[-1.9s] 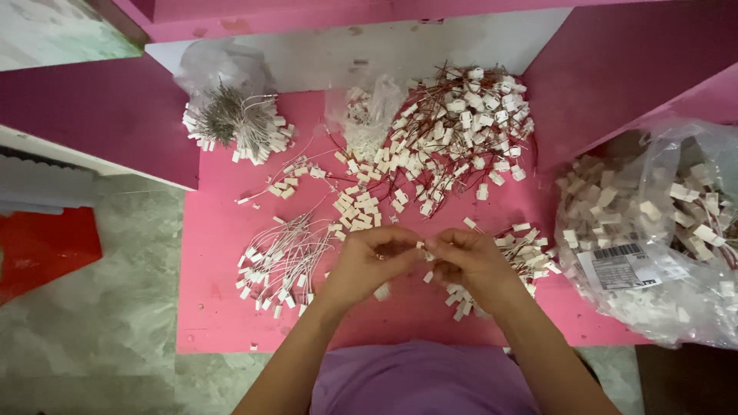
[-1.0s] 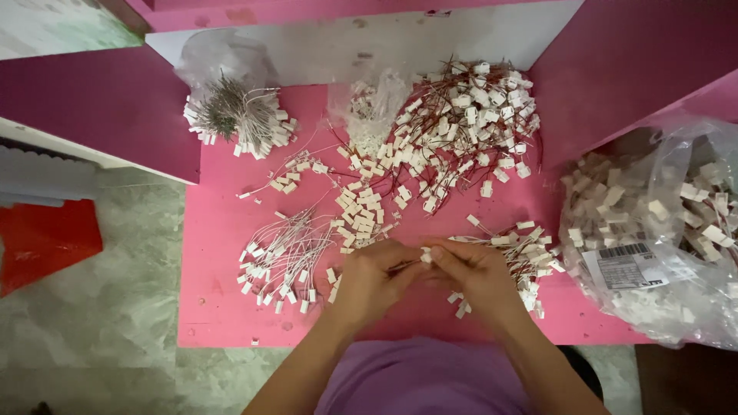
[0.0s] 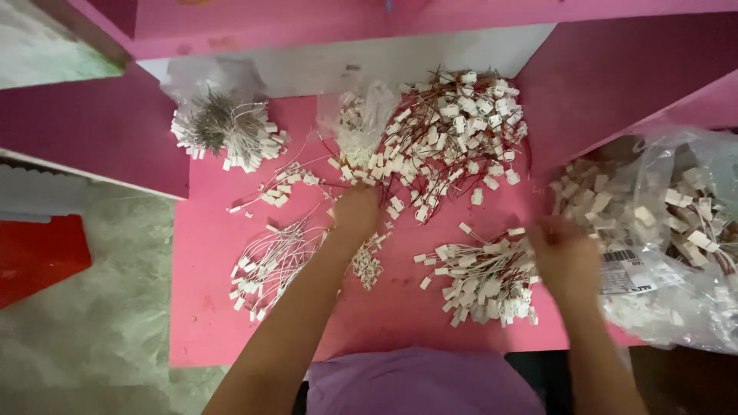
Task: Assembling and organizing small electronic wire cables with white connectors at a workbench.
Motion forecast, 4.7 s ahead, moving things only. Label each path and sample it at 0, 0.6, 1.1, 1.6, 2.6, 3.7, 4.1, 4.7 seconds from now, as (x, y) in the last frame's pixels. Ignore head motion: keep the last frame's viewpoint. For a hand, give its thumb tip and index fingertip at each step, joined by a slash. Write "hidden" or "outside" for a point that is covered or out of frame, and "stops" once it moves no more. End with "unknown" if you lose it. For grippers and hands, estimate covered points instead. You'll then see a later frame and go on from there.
red wire with white plug: hidden (392, 201) (376, 226) (380, 220) (372, 263) (372, 270) (378, 264) (407, 273)
white connector housing: hidden hidden hidden hidden (404, 233) (399, 250) (410, 244) (425, 256)
left hand: (374, 202)/(371, 197) (358, 188)/(357, 197) (373, 214)/(378, 213) (360, 222)/(374, 223) (378, 250)/(382, 261) (384, 256)/(384, 269) (387, 250)/(387, 263) (376, 242)/(376, 240)
right hand: (519, 231)/(528, 226) (389, 210)/(393, 198) (381, 226)/(375, 224) (396, 231)/(388, 240) (423, 232)/(394, 216) (411, 238)/(393, 242) (422, 233)/(405, 239) (427, 245)/(426, 259)

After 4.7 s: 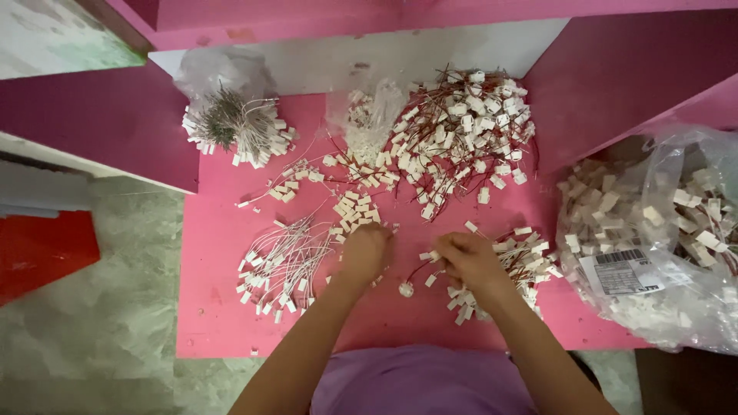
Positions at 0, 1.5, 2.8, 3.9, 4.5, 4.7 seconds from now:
red wire with white plug: (416, 272) (401, 257) (404, 270) (397, 271) (410, 294) (385, 321)
white connector housing: (435, 255) (421, 243) (424, 260) (423, 260) (427, 272) (388, 297)
left hand: (384, 241)/(384, 239) (418, 255)/(414, 225) (414, 269)/(404, 265) (379, 255)/(376, 240) (318, 285)/(304, 293) (322, 276)/(319, 288)
right hand: (437, 244)/(436, 258) (434, 230)/(434, 240) (437, 247)/(437, 252) (434, 247)/(430, 252) (423, 251)/(426, 270) (377, 278)/(378, 283)

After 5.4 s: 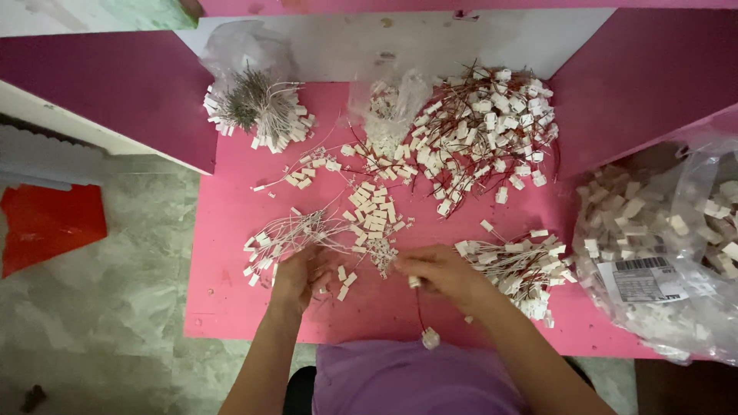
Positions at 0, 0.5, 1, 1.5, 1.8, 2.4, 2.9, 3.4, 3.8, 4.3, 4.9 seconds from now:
red wire with white plug: (421, 314) (446, 315) (438, 334) (443, 274) (447, 276) (434, 273) (452, 258) hidden hidden hidden (421, 254)
white connector housing: (414, 281) (434, 280) (422, 302) (448, 240) (450, 245) (444, 245) (445, 237) (440, 240) (432, 245) (438, 242) (446, 237)
white wire with white plug: (323, 244) (400, 248) (388, 255) (398, 270) (400, 271) (387, 289) (379, 295) (378, 298) (375, 301) (371, 312) (402, 277)
left hand: (315, 245)/(327, 245) (366, 243)/(377, 248) (374, 226)/(381, 222) (406, 236)/(408, 242) (409, 245)/(412, 248) (414, 249)/(418, 255) (412, 264)/(410, 269) (417, 260)/(413, 268) (417, 254)/(417, 262) (419, 252)/(416, 258) (402, 241)/(417, 257)
right hand: (399, 267)/(391, 273) (418, 259)/(402, 271) (404, 278)/(399, 295) (441, 216)/(429, 213) (440, 220)/(432, 222) (440, 223)/(434, 229) (449, 218)/(442, 223) (442, 226)/(437, 225) (437, 231)/(429, 232) (426, 235)/(424, 231) (453, 220)/(442, 226)

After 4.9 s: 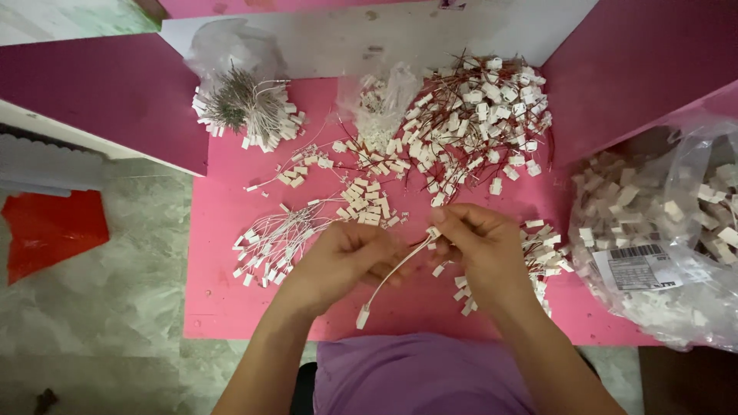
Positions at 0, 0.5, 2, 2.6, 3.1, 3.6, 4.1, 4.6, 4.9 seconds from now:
red wire with white plug: (409, 249) (415, 244) hidden (428, 270) (432, 269) hidden hidden hidden hidden
white connector housing: (434, 232) (444, 229) (419, 242) (453, 247) (462, 242) (435, 240) (439, 240) (441, 238) (440, 248)
white wire with white plug: (391, 273) (394, 269) hidden (421, 294) (439, 298) hidden hidden hidden (420, 255)
left hand: (389, 238)/(406, 252) (382, 288)/(384, 278) (411, 251)/(414, 255) (381, 253)/(382, 247) (383, 239)/(382, 233) (416, 236)/(418, 223) (425, 256)/(428, 233) (426, 249)/(431, 231) (432, 258)/(438, 235)
right hand: (440, 213)/(430, 220) (452, 210)/(443, 214) (423, 229)/(419, 231) (463, 228)/(453, 234) (471, 222)/(458, 231) (446, 229)/(435, 232) (452, 225)/(448, 232) (448, 226)/(448, 236) (453, 235)/(451, 245)

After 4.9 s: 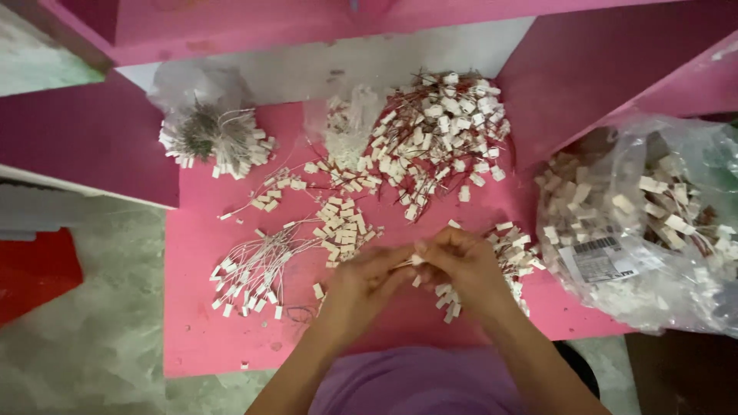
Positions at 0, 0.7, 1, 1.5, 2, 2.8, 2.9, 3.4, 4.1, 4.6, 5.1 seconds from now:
bunch of assembled cables: (505, 263) (497, 266) (480, 268) (490, 258) (515, 248) (715, 237) (682, 241) (666, 209) (674, 217) (675, 169) (675, 169)
large clear bag with barcode label: (640, 226) (640, 226) (640, 226) (640, 226) (640, 226) (707, 224) (710, 221) (654, 219) (635, 225) (629, 209) (629, 209)
left hand: (408, 270)/(412, 247) (504, 270)/(495, 228) (501, 273)/(493, 233) (498, 268)/(488, 226) (503, 269)/(501, 239) (736, 172)/outside (702, 183)/(704, 197) (690, 165)/(694, 174) (669, 244)/(706, 227) (620, 155)/(625, 139) (324, 263)/(321, 261)
right hand: (428, 245)/(428, 254) (507, 271)/(516, 268) (493, 255)/(477, 259) (502, 243)/(474, 241) (634, 245)/(602, 208) outside (729, 249)/outside outside outside outside (414, 192)/(416, 187)

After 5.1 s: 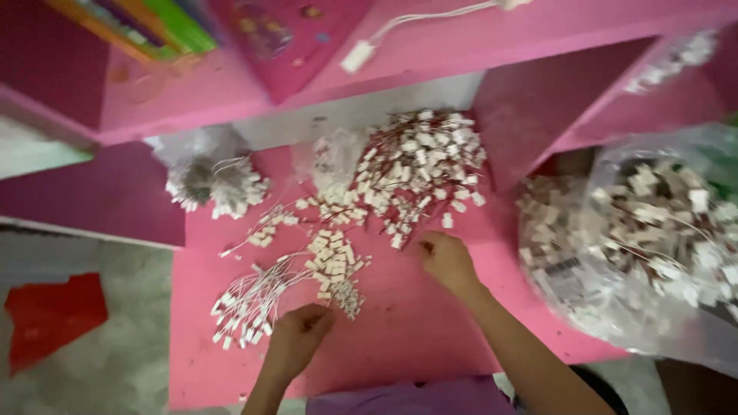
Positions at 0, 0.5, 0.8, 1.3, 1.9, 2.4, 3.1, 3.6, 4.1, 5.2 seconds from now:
clear bag of connector housings: outside outside outside outside outside outside outside outside outside (472, 285)
red wire with white plug: (400, 239) (407, 239) (397, 269) hidden hidden hidden hidden hidden hidden hidden
left hand: (330, 315)/(328, 312) (328, 318)/(326, 317) (355, 294)/(357, 294) (386, 266)/(381, 254) outside outside outside outside outside (480, 294)/(513, 263)
right hand: (417, 249)/(419, 243) (404, 249)/(416, 247) (399, 269)/(404, 268) (456, 274)/(433, 247) outside outside outside outside outside (531, 335)/(550, 236)

